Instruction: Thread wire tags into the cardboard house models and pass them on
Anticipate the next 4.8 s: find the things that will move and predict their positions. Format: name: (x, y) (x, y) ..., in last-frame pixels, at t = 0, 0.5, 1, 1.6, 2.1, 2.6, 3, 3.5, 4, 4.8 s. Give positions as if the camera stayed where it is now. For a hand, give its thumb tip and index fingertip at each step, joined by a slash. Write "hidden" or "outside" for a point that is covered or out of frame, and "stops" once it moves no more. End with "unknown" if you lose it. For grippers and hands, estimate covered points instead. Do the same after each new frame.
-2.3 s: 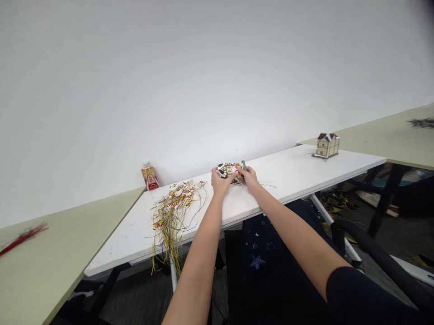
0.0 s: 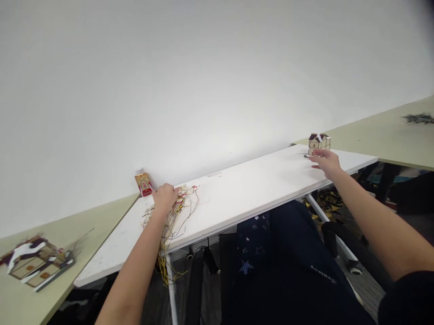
small tag with wires: hidden hidden hidden hidden hidden (161, 206) (149, 185) (118, 168) (46, 148) (161, 162)
left hand: (178, 187)/(174, 192) (165, 197)/(168, 189) (175, 213)/(175, 213) (161, 219)/(170, 219) (164, 229)/(170, 220) (170, 212)/(168, 205) (157, 185)/(152, 184) (127, 164)/(118, 165) (68, 149)/(52, 144) (171, 162)/(161, 159)
right hand: (307, 157)/(313, 153) (300, 159)/(305, 154) (309, 159)/(314, 154) (300, 166)/(307, 154) (300, 165)/(307, 157) (303, 164)/(309, 157) (301, 164)/(307, 158) (303, 162)/(307, 157) (306, 161)/(310, 157) (317, 151)/(328, 144)

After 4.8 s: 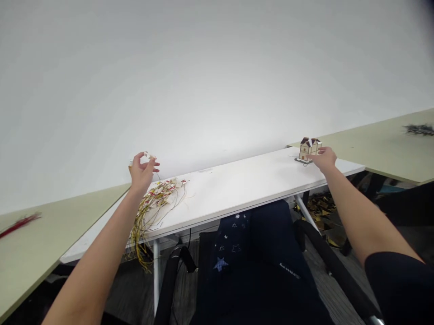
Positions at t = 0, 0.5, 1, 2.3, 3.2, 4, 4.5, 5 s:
cardboard house model: (309, 151) (309, 150) (277, 158) (221, 172) stops
small tag with wires: (147, 156) (174, 168) (203, 166) (184, 156) (186, 152) (182, 168) (191, 176) (191, 176)
left hand: (156, 157)/(148, 153) (181, 169)/(174, 166) (207, 169)/(203, 164) (179, 158)/(186, 153) (179, 156)/(181, 148) (182, 167)/(181, 165) (195, 178)/(192, 170) (194, 178)/(191, 170)
right hand: (305, 156)/(317, 151) (302, 154)/(317, 147) (271, 163)/(273, 155) (176, 179)/(187, 174) (215, 173)/(216, 173) (225, 170)/(226, 169) (222, 170)/(223, 168) (220, 168)/(220, 169)

